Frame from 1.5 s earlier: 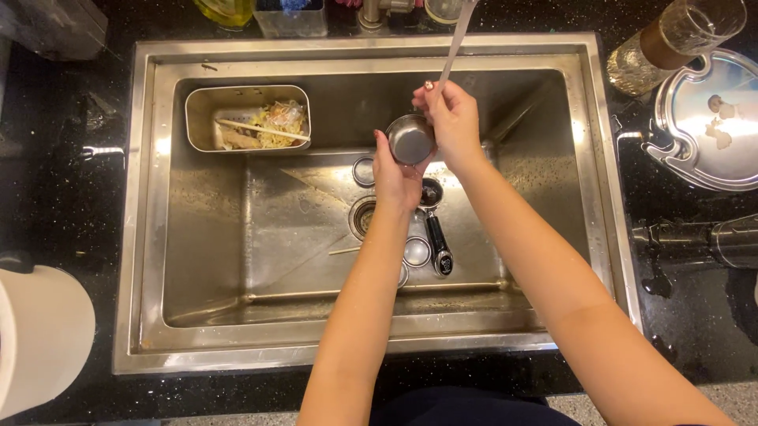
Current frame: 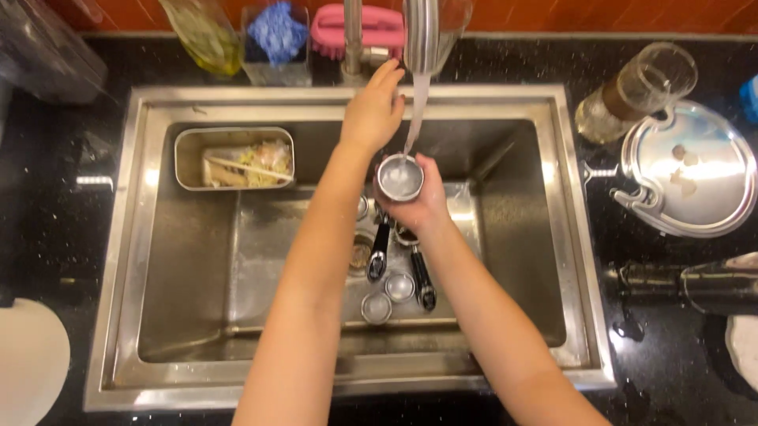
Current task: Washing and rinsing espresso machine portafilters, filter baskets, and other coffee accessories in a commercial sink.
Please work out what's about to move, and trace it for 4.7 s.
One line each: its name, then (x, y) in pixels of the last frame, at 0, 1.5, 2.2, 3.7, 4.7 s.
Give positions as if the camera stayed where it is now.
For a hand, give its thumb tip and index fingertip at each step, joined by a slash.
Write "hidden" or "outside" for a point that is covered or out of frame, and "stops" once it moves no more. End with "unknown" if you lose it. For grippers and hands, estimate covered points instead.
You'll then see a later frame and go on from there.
steel filter basket: (400, 178) (397, 193) (393, 185) (404, 199) (376, 204)
metal faucet handle: (379, 53) hidden hidden (378, 31) (377, 21)
left hand: (401, 100)/(398, 69) (388, 179)/(378, 184) (382, 175)/(390, 168) (397, 10)/(403, 24) (351, 172)/(383, 172)
right hand: (416, 155)/(398, 155) (402, 180)/(404, 178) (389, 187)/(379, 194) (413, 180)/(402, 179) (372, 231)/(369, 183)

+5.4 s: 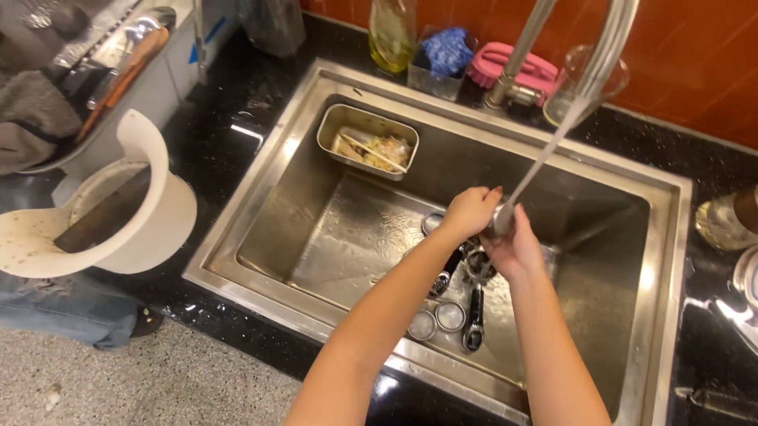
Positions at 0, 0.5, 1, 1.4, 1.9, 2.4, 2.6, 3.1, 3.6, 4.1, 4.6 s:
steel filter basket: (501, 219) (470, 217) (351, 140) (98, 42) hidden hidden hidden hidden hidden hidden hidden
steel filter basket: (422, 324) (422, 324) (422, 324) (422, 324) (422, 324) (422, 324) (433, 299) (460, 238) (502, 207) (495, 183) (495, 192)
left hand: (499, 192)/(491, 206) (472, 243)/(463, 205) (357, 174)/(336, 127) (136, 70)/(86, 34) (159, 218)/(152, 178) (385, 275)/(374, 270) (403, 267)/(394, 264) (436, 217)/(431, 214) (489, 192)/(497, 203) (471, 179)/(489, 170) (473, 184)/(493, 186)
right hand: (518, 206)/(498, 205) (492, 215)/(480, 219) (397, 184)/(398, 168) (185, 110)/(179, 83) (457, 205)/(448, 200) (453, 331)/(448, 315) (446, 328)/(441, 322) (476, 251)/(467, 254) (517, 200)/(509, 202) (514, 189)/(497, 181) (515, 189)/(494, 191)

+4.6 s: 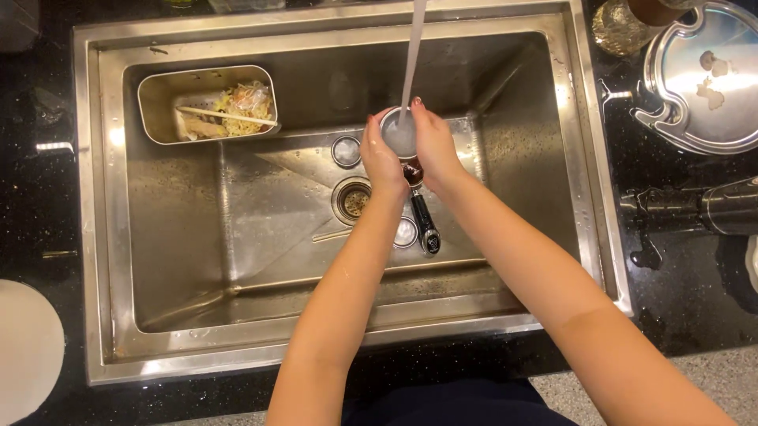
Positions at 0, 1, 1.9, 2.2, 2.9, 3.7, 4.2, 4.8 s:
steel filter basket: (400, 131) (410, 137) (402, 168) (361, 127) (364, 122) (29, 133) outside hidden
left hand: (370, 119)/(394, 110) (442, 148)/(406, 107) (404, 137)/(413, 147) (345, 107)/(353, 117) (365, 137)/(373, 82) (48, 290)/(24, 322) outside (237, 407)/(236, 386)
right hand: (420, 102)/(398, 113) (422, 105)/(374, 88) (389, 28)/(381, 17) outside (371, 140)/(368, 69) (68, 85)/(59, 82) outside (312, 127)/(305, 136)

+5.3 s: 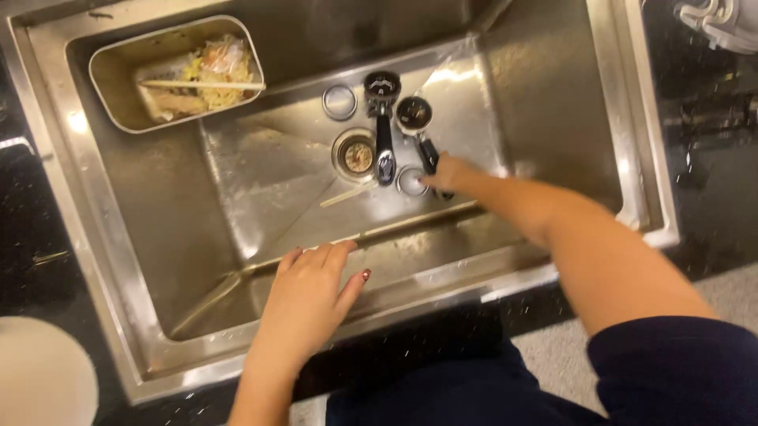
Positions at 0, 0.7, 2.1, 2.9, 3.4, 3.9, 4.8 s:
black-handled single-spout portafilter: (383, 122) (389, 126) (268, 100) (302, 187) (226, 189) (221, 185) (250, 201)
black-handled double-spout portafilter: (425, 144) (487, 95) (490, 110) (511, 67) outside outside (408, 110)
left hand: (361, 270)/(349, 242) (408, 136)/(390, 142) (281, 165)/(247, 156) (217, 174)/(212, 169) (180, 184)/(170, 179) (191, 188)/(177, 185) (211, 208)/(209, 202)
right hand: (423, 176)/(446, 166) (506, 96)/(481, 115) (530, 144)/(500, 148) (526, 123)/(499, 124) (415, 4)/outside outside (424, 136)/(408, 119)

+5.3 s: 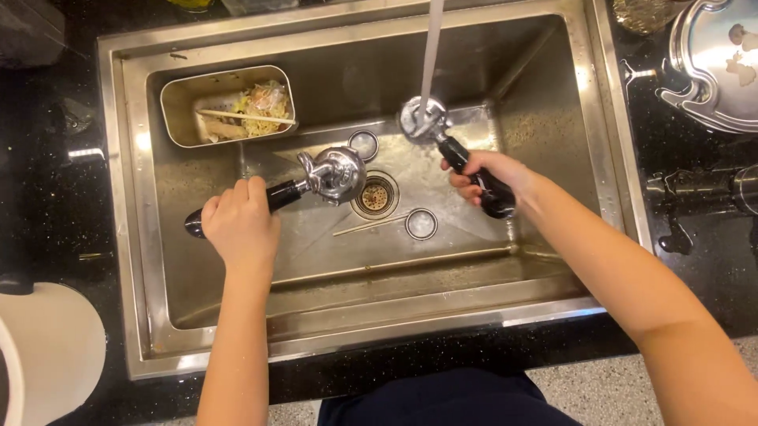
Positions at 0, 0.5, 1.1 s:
black-handled single-spout portafilter: (296, 188) (344, 153) (377, 133)
black-handled double-spout portafilter: (451, 150) (486, 173) (514, 173)
left hand: (256, 202)/(258, 196) (305, 166)/(309, 158) (362, 153)/(359, 137)
right hand: (467, 172)/(446, 168) (493, 198)/(498, 181) (515, 197)/(523, 183)

